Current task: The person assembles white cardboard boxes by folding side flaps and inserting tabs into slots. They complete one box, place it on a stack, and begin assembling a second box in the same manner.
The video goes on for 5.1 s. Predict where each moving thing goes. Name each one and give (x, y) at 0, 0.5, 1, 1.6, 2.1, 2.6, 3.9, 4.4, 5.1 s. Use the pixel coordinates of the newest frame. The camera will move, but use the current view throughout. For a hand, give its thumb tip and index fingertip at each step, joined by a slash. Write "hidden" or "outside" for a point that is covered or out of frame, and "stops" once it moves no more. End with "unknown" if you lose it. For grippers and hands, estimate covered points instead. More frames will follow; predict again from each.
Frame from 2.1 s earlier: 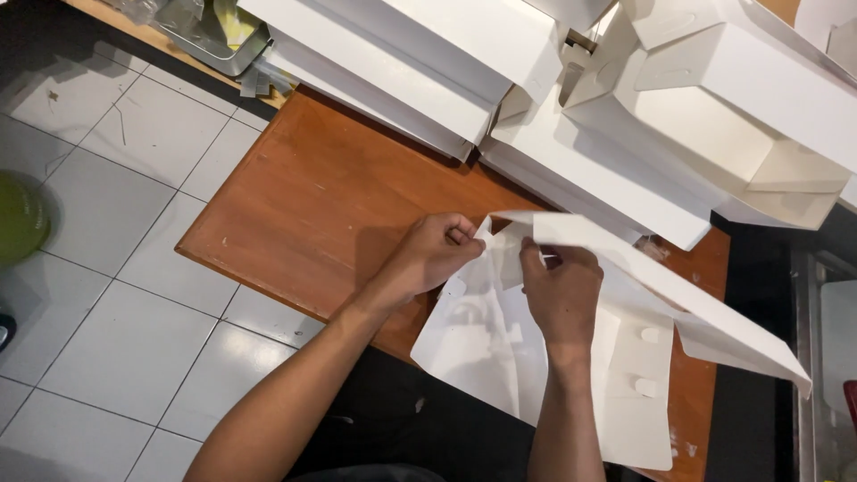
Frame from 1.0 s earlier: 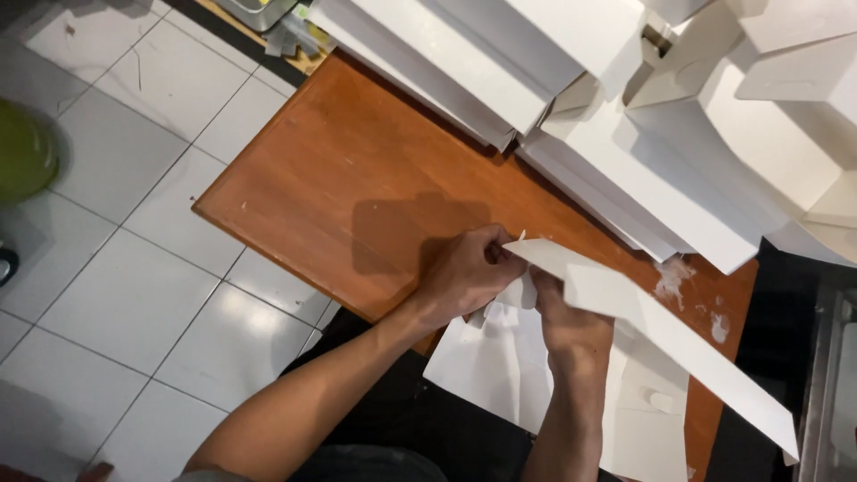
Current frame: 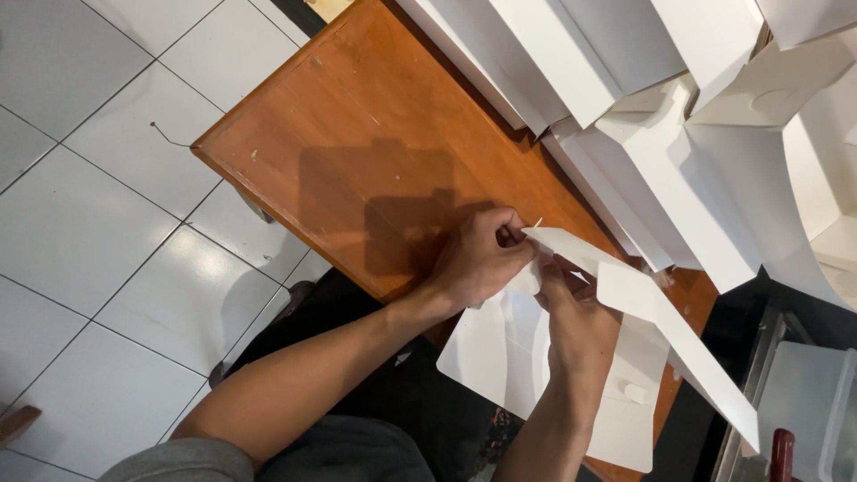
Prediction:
white cardboard box with window lid: (609, 345) (612, 339) (613, 355) (623, 351) (621, 350) (641, 336) (605, 304) (599, 299) (612, 285)
left hand: (533, 248)/(526, 252) (537, 246)/(514, 263) (539, 247)/(524, 259) (567, 283)/(541, 251) (563, 264)/(537, 247) (562, 261)/(545, 258) (653, 350)/(709, 356) (660, 343)/(687, 356) (680, 340)/(703, 343)
right hand: (547, 258)/(557, 261) (546, 263)/(549, 245) (547, 276)/(540, 264) (554, 270)/(544, 263) (547, 248)/(540, 249) (545, 263)/(539, 253) (650, 424)/(648, 417) (653, 418)/(652, 412) (687, 379)/(699, 381)

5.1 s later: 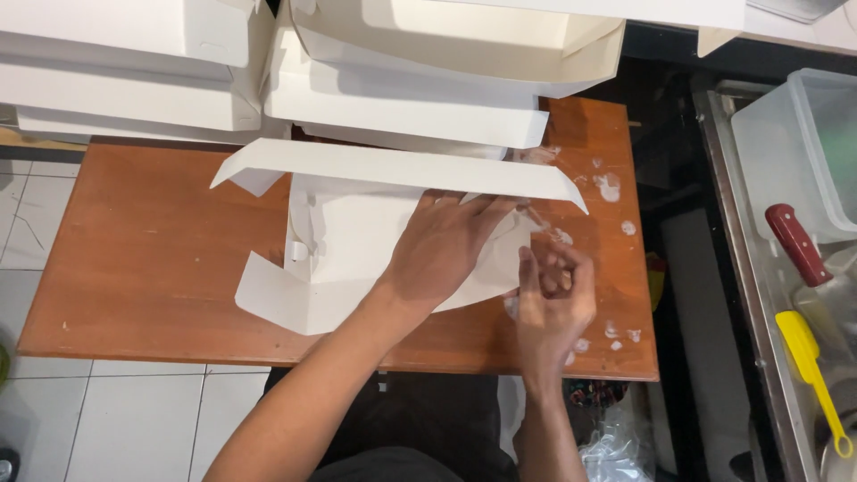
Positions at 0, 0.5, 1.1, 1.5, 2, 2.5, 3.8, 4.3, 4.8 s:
white cardboard box with window lid: (388, 221) (395, 215) (380, 209) (372, 205) (366, 207) (362, 207) stops
left hand: (480, 223)/(511, 210) (502, 269)/(515, 211) (461, 285)/(473, 273) (461, 282)/(467, 274) (466, 283)/(466, 278) (456, 274)/(458, 271) (458, 280)/(472, 275) (457, 276)/(472, 277) (465, 246)/(452, 259)
right hand: (529, 250)/(546, 243) (523, 224)/(516, 217) (498, 271)/(500, 279) (482, 268)/(480, 274) (482, 269)/(476, 266) (481, 274)/(481, 265) (491, 251)/(486, 249) (497, 260)/(491, 249) (476, 255)/(488, 246)

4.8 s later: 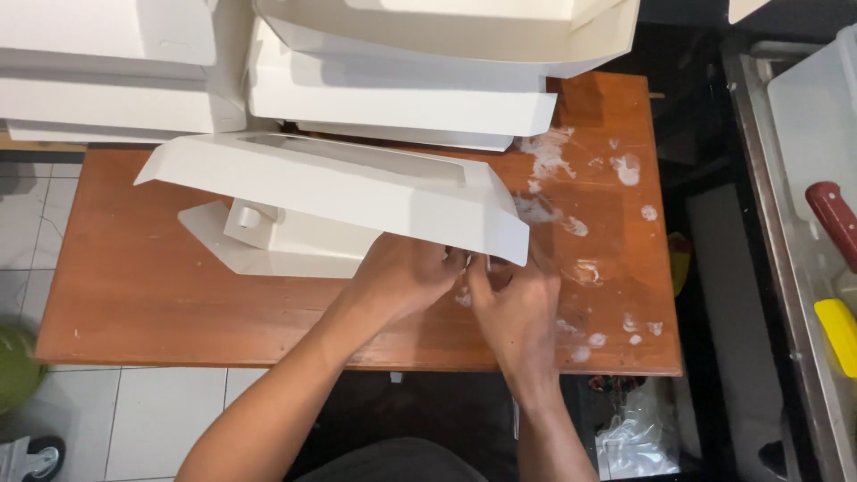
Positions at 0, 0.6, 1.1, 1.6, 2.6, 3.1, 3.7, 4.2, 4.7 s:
white cardboard box with window lid: (348, 204) (350, 203) (357, 209) (361, 211) (382, 231) (398, 235) stops
left hand: (464, 242)/(451, 255) (460, 232)/(455, 236) (455, 233)/(450, 241) (459, 240)/(454, 251) (183, 264)/(191, 282) (260, 270)/(254, 278) (265, 255)/(263, 256) (268, 261)/(262, 255) (272, 284)/(271, 251)
right hand: (475, 251)/(488, 241) (467, 250)/(471, 263) (471, 249)/(476, 271) (477, 240)/(476, 262) (311, 328)/(326, 305) (293, 333)/(272, 328) (327, 345)/(316, 351) (315, 339)/(313, 338) (318, 341)/(321, 339)

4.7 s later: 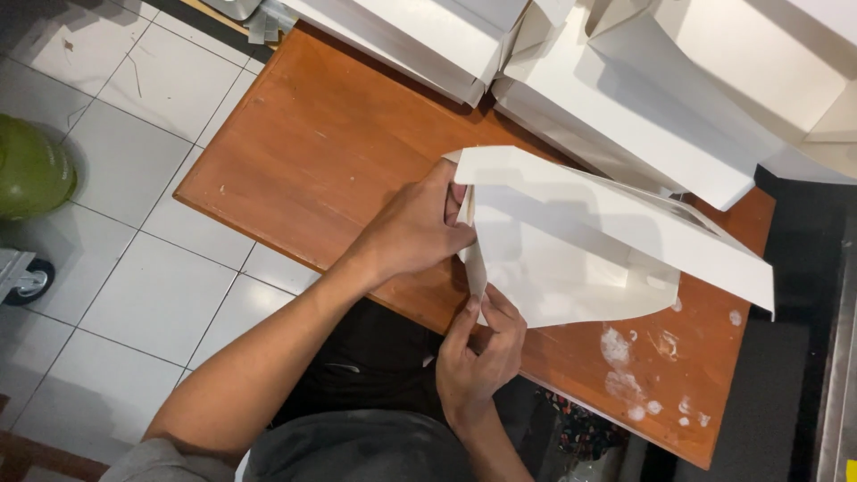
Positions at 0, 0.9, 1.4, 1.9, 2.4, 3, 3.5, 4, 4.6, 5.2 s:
white cardboard box with window lid: (589, 241) (594, 241) (594, 231) (591, 230) (586, 230) (596, 233) (615, 270) (623, 284) (621, 292) (606, 286)
left hand: (462, 232)/(465, 202) (463, 228)/(458, 216) (465, 234)/(458, 230) (471, 238)/(459, 226) (469, 230)/(458, 225) (477, 251)/(456, 223) (476, 255)/(473, 224) (482, 254)/(487, 237) (495, 252)/(486, 249) (492, 253)/(497, 243)
right hand: (473, 300)/(480, 300) (478, 294)/(484, 291) (483, 260)/(483, 232) (486, 255)/(481, 259) (472, 247)/(476, 257) (482, 242)/(475, 248) (485, 242)/(472, 246) (495, 254)/(489, 260) (512, 238)/(484, 232) (503, 240)/(494, 260)

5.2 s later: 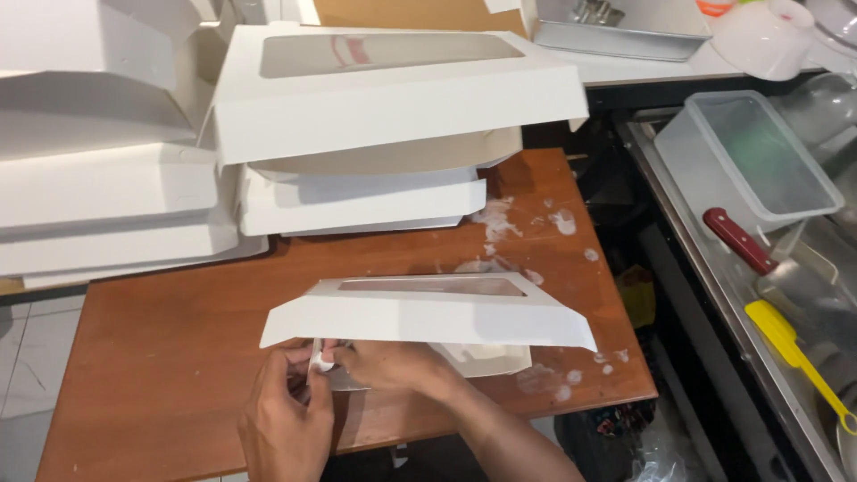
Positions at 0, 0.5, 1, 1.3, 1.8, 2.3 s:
white cardboard box with window lid: (428, 325) (407, 323) (399, 328) (403, 327) (507, 323) (593, 212)
left hand: (314, 368)/(315, 356) (317, 370)/(300, 365) (309, 374)/(301, 372) (309, 378)/(306, 374) (392, 461)/(372, 399) outside/(172, 351)
right hand: (325, 347)/(330, 366) (332, 362)/(343, 326) (561, 387)/(548, 398) (471, 401)/(521, 337) (568, 395)/(612, 346) (758, 412)/(802, 346)

